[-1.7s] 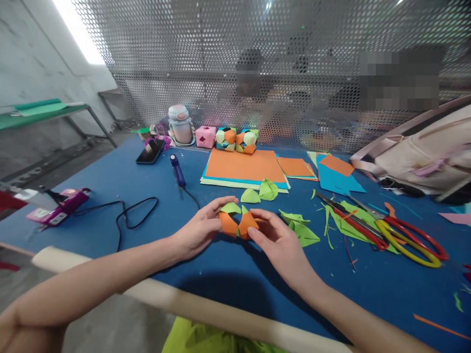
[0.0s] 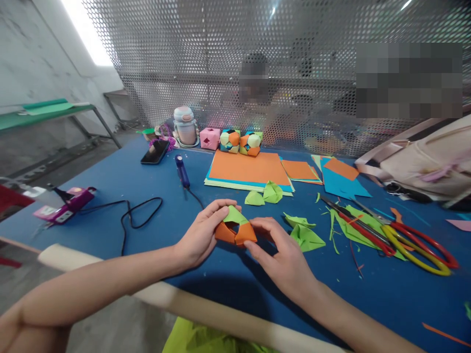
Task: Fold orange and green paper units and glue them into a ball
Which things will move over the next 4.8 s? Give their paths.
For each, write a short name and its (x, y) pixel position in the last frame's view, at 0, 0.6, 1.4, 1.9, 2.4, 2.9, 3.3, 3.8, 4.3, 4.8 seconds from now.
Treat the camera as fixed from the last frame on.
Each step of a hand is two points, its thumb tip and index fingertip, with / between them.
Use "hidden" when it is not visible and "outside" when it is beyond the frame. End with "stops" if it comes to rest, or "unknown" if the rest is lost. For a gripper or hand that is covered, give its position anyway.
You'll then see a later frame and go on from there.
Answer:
left hand: (231, 207)/(236, 205) (237, 214)/(241, 208) (245, 244)/(247, 206) (238, 234)/(243, 204) (235, 234)/(238, 200) (233, 215)/(238, 202) (235, 220)/(237, 201) (238, 251)/(248, 216) (242, 245)/(248, 221) (237, 231)/(245, 216)
right hand: (248, 241)/(248, 226) (254, 226)/(251, 215) (256, 235)/(250, 215) (255, 234)/(251, 218) (253, 234)/(250, 217) (256, 233)/(251, 215) (256, 234)/(248, 218) (251, 235)/(247, 223) (251, 238)/(246, 225) (267, 232)/(261, 215)

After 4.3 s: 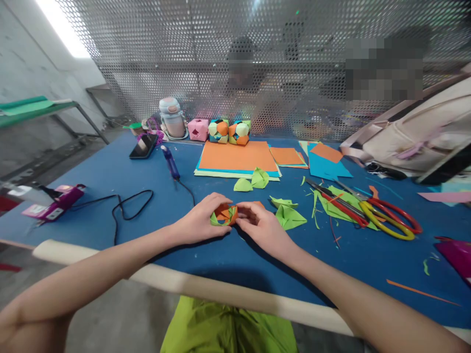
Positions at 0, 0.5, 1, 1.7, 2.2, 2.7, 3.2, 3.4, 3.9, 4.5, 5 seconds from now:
partly assembled orange and green paper ball: (224, 215) (221, 208) (208, 175) (203, 179) stops
green folded paper unit: (291, 218) (291, 218) (287, 217) (271, 226) (263, 222) (257, 228) (259, 227) (266, 230) (262, 222) stops
left hand: (229, 228)/(234, 206) (224, 215)/(231, 201) (217, 180)/(214, 163) (266, 232)/(270, 220) (260, 221)/(265, 211) (256, 223)/(256, 226) (263, 219)/(260, 227) (266, 233)/(265, 227) (261, 222)/(261, 219) (260, 220)/(263, 224) (259, 226)/(260, 219)
right hand: (237, 220)/(233, 209) (251, 213)/(246, 199) (291, 213)/(282, 197) (285, 226)/(279, 206) (275, 220)/(268, 210) (271, 232)/(263, 220) (274, 228)/(264, 218) (279, 217)/(273, 218) (266, 222)/(266, 227) (271, 220)/(268, 212) (278, 217)/(273, 205)

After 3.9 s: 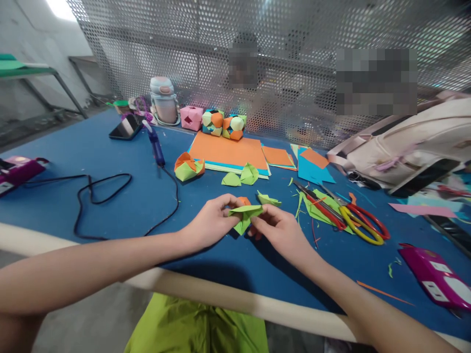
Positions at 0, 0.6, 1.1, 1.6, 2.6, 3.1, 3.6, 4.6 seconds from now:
green folded paper unit: (245, 217) (247, 217) (249, 218) (245, 219) (246, 212) (242, 213) (246, 216) (254, 209)
left hand: (244, 216)/(245, 213) (244, 213)/(247, 218) (242, 220)/(244, 213) (242, 214)/(249, 204) (246, 206)/(251, 203) (242, 200)/(247, 205) (244, 211)/(250, 211) (246, 210)/(245, 200)
right hand: (250, 216)/(249, 222) (255, 215)/(252, 207) (263, 212)/(259, 200) (253, 226)/(252, 199) (253, 212)/(244, 204) (250, 227)/(251, 195) (249, 221)/(245, 205) (264, 210)/(264, 204)

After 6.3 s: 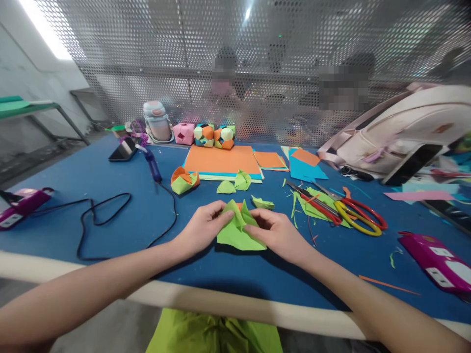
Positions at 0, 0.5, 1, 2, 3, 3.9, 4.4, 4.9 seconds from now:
green folded paper unit: (240, 227) (240, 223) (237, 224) (238, 238) (239, 236) (239, 245) (241, 243) (244, 233)
left hand: (235, 212)/(228, 223) (233, 211)/(229, 212) (232, 206)/(226, 208) (239, 222)/(235, 225) (229, 221)/(239, 219) (234, 233)/(235, 234) (235, 230)/(236, 233) (231, 226)/(228, 226)
right hand: (244, 226)/(240, 223) (246, 219)/(247, 226) (244, 223)/(239, 217) (242, 226)/(244, 233) (253, 226)/(240, 229) (244, 229)/(241, 236) (248, 226)/(243, 231) (250, 221)/(244, 210)

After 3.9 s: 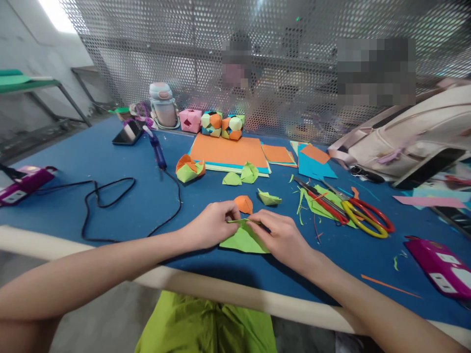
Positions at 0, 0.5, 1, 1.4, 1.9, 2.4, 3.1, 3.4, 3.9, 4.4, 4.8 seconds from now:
green folded paper unit: (244, 236) (246, 235) (250, 225) (246, 226) (246, 231) (249, 232) (248, 231) (252, 231) (254, 234) (252, 214) (249, 212)
left hand: (239, 225)/(240, 226) (241, 221)/(241, 225) (237, 217)/(234, 217) (239, 218)/(234, 217) (242, 212)/(237, 216) (243, 216)/(254, 214) (243, 211)/(246, 219) (242, 216)/(244, 224) (245, 224)/(241, 229) (237, 214)/(232, 214) (240, 216)/(236, 209)
right hand: (250, 221)/(247, 227) (254, 218)/(249, 223) (257, 213)/(251, 202) (251, 217)/(253, 215) (258, 222)/(241, 218) (261, 223)/(243, 221) (252, 221)/(250, 218) (252, 218)/(250, 225) (253, 222)/(248, 227) (254, 217)/(255, 197) (252, 215)/(255, 191)

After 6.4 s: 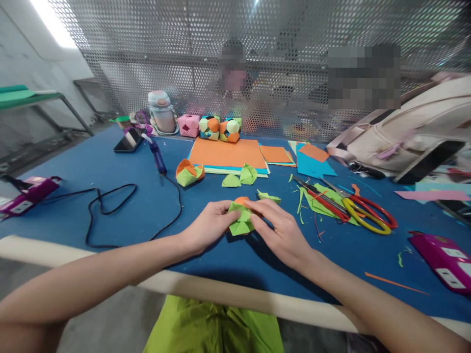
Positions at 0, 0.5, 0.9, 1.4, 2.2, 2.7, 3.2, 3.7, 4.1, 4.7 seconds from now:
green folded paper unit: (241, 220) (242, 223) (243, 220) (246, 219) (245, 221) (242, 221) (214, 183) (201, 174) (207, 183) (228, 224)
left hand: (247, 212)/(246, 220) (239, 218)/(241, 222) (246, 222)/(247, 215) (245, 220)/(247, 213) (248, 217)/(255, 222) (247, 214)/(251, 226) (220, 182)/(226, 182) (203, 172)/(208, 173) (213, 181)/(217, 184) (230, 225)/(233, 231)
right hand: (253, 217)/(241, 207) (248, 220)/(251, 225) (252, 216)/(256, 225) (247, 217)/(250, 227) (253, 212)/(252, 226) (246, 219)/(256, 239) (278, 195)/(268, 204) (275, 200)/(273, 194) (269, 202)/(265, 198) (234, 191)/(224, 183)

